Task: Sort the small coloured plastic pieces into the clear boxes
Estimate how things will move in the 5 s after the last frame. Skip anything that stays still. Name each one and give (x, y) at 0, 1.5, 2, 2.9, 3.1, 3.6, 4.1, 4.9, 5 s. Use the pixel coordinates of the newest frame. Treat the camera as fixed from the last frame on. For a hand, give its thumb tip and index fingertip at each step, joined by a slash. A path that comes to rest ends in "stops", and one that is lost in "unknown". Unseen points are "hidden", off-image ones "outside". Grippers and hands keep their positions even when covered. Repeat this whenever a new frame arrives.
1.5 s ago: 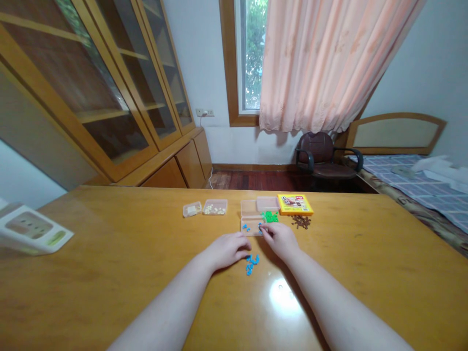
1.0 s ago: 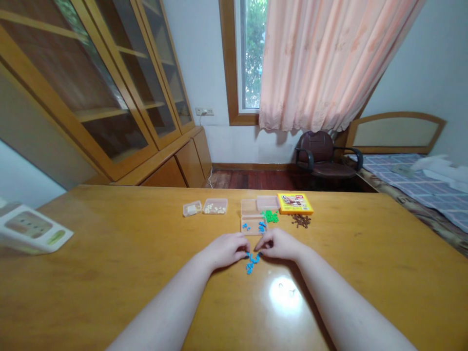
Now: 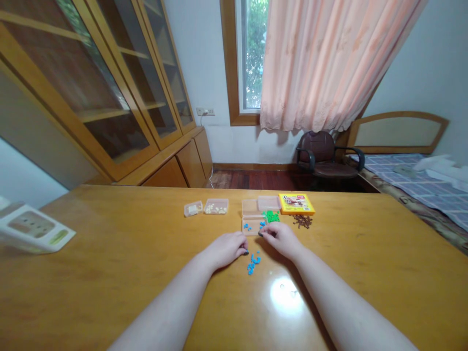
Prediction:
left hand: (245, 251)/(245, 250) (245, 235)/(250, 226) (273, 309)/(282, 269) (245, 243)/(250, 242) (244, 243)/(248, 242) (243, 242)/(244, 243) stops
right hand: (262, 234)/(260, 237) (265, 228)/(260, 228) (267, 226)/(265, 231) (259, 247)/(254, 248) (259, 248)/(252, 247) (259, 245)/(255, 245) (260, 246)/(257, 245) (264, 230)/(259, 226) (262, 233)/(257, 233)

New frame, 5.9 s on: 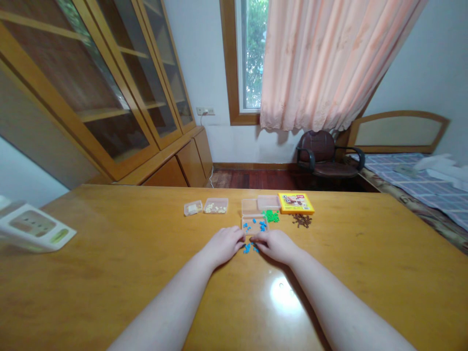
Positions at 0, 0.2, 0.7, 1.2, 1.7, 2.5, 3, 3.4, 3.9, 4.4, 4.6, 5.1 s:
left hand: (243, 244)/(244, 243) (243, 243)/(243, 244) (242, 232)/(243, 228) (242, 242)/(241, 244) (247, 243)/(250, 243) (242, 241)/(243, 242) (245, 237)/(247, 237) (242, 245)/(246, 245) (244, 246)/(246, 247) (243, 236)/(244, 237) (242, 232)/(245, 229) (247, 246)/(249, 247)

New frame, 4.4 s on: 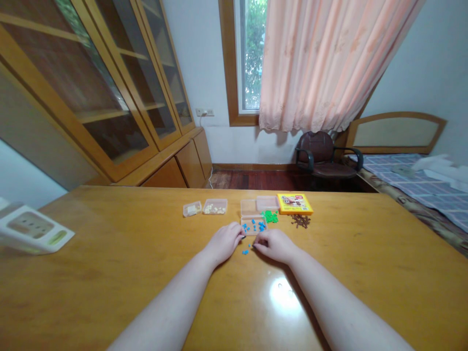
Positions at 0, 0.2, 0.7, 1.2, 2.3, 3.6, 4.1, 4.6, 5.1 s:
left hand: (242, 236)/(243, 237) (241, 233)/(244, 229) (246, 246)/(248, 248) (245, 242)/(246, 244) (243, 253)/(244, 249) (244, 236)/(248, 232) (247, 250)/(247, 250) (245, 236)/(249, 231) (245, 244)/(247, 243)
right hand: (256, 245)/(256, 248) (257, 243)/(257, 245) (260, 243)/(257, 245) (260, 241)/(259, 244) (259, 249)/(256, 248) (260, 235)/(257, 236) (260, 248)/(258, 247) (259, 247)/(258, 251) (258, 245)/(257, 245)

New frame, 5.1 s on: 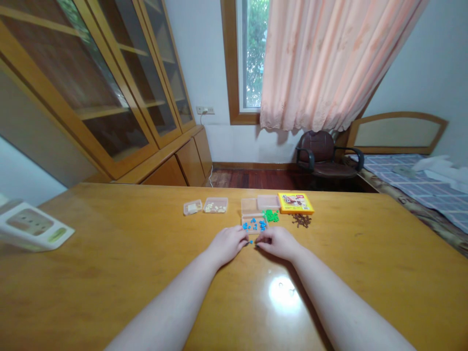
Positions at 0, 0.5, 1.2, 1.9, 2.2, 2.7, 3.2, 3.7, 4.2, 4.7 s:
left hand: (246, 242)/(248, 242) (244, 240)/(244, 243) (243, 229)/(243, 229) (247, 232)/(251, 231) (256, 248)/(262, 240) (258, 247)/(257, 248) (248, 230)/(250, 219) (250, 235)/(238, 206) (251, 241)/(240, 207) (248, 237)/(250, 216)
right hand: (259, 244)/(257, 244) (255, 246)/(254, 249) (262, 229)/(257, 227) (260, 245)/(260, 250) (266, 225)/(262, 222) (266, 226)/(261, 221) (266, 225)/(261, 221) (260, 229)/(268, 207) (267, 223)/(274, 204) (259, 232)/(253, 226)

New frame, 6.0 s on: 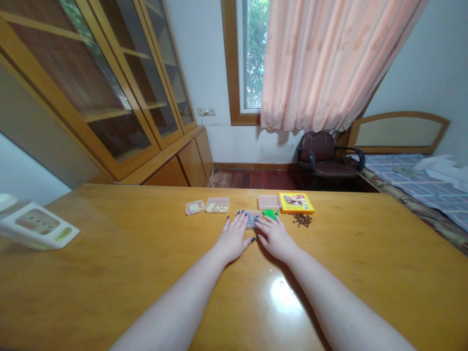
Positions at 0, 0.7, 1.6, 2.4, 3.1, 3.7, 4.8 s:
clear hinged plastic box: (251, 219) (245, 214) (236, 207) stops
pile of small blue plastic pieces: (252, 220) (247, 216) (235, 209) stops
pile of small green plastic pieces: (271, 214) (271, 214) (271, 214) (267, 223) (267, 224) hidden (261, 239)
left hand: (251, 238)/(249, 216) (250, 236)/(251, 218) (245, 230)/(243, 212) (248, 232)/(246, 213) (247, 232)/(245, 213) (249, 233)/(246, 214) (257, 251)/(258, 226)
right hand: (260, 236)/(253, 224) (266, 227)/(264, 212) (270, 221)/(274, 206) (275, 220)/(270, 212) (272, 219)/(269, 221) (258, 240)/(254, 225) (269, 222)/(270, 210)

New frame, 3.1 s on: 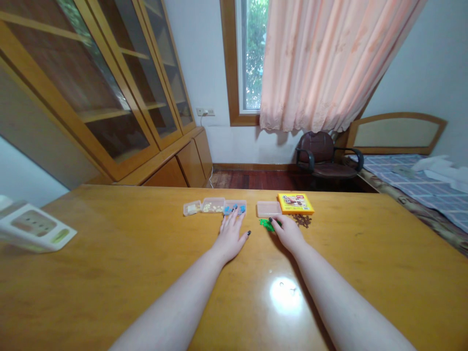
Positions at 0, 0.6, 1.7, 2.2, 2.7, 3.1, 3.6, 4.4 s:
empty clear plastic box: (268, 209) (268, 209) (267, 208) (260, 215) (258, 217) (256, 218) (253, 218) (252, 226)
pile of small green plastic pieces: (267, 225) hidden (261, 240) stops
left hand: (247, 233)/(244, 214) (249, 234)/(246, 215) (257, 252)/(258, 227) (254, 240)/(258, 228) (254, 238)/(251, 216) (253, 239)/(250, 217) (247, 231)/(246, 213) (252, 233)/(246, 215)
right hand: (272, 220)/(268, 222) (258, 241)/(253, 225) (269, 223)/(270, 211) (267, 223)/(269, 210) (271, 221)/(266, 215) (264, 229)/(263, 212) (260, 231)/(259, 213) (262, 236)/(256, 222)

